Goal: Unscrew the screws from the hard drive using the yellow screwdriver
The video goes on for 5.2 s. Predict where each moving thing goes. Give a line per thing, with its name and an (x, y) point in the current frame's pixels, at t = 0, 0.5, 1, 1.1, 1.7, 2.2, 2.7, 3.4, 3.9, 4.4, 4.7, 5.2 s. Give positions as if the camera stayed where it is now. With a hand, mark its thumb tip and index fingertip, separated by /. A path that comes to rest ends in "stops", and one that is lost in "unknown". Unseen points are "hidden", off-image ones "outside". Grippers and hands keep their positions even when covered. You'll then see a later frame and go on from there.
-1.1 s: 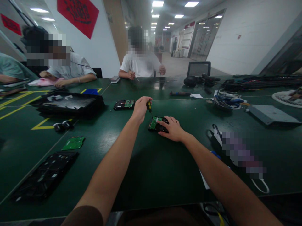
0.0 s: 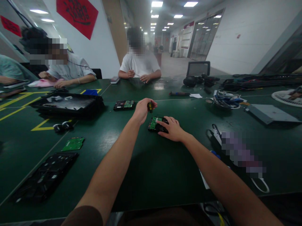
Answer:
yellow and black screwdriver: (151, 107) (152, 109) (151, 108) (150, 107) (151, 107) (155, 108) (155, 109) (156, 109) (156, 108) (156, 108) (156, 108) (156, 103)
left hand: (152, 100)/(154, 103) (154, 99)/(153, 102) (154, 100)/(155, 101) (153, 99)/(154, 101) (154, 100)/(154, 101) (157, 100)/(159, 102) (156, 100)/(159, 105) (160, 99)/(160, 104) (159, 99)/(160, 104) (159, 99)/(160, 104) (159, 98)/(161, 101) (159, 95)/(161, 98)

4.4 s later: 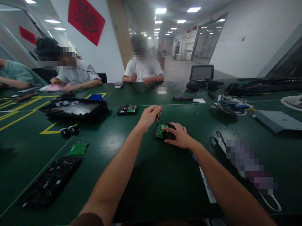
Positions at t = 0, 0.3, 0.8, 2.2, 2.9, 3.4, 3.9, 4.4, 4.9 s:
yellow and black screwdriver: (158, 116) (158, 115) (158, 110) (160, 112) (159, 110) (157, 108) (157, 109) (157, 109) (158, 114)
left hand: (161, 107)/(163, 111) (161, 106)/(164, 109) (161, 102)/(164, 105) (161, 108)/(166, 105) (163, 113)/(161, 102) (158, 111)/(160, 103) (162, 110)/(159, 105) (160, 110)/(160, 104) (162, 107)/(161, 106)

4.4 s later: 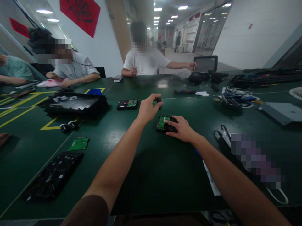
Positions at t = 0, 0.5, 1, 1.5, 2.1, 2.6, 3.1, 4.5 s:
yellow and black screwdriver: (159, 102) (160, 107) stops
left hand: (161, 103)/(161, 97) (164, 99)/(162, 99) (162, 99)/(161, 100) (162, 99)/(161, 100) (163, 100)/(164, 101) (161, 100)/(161, 102) (161, 100)/(161, 101) (162, 101)/(164, 103)

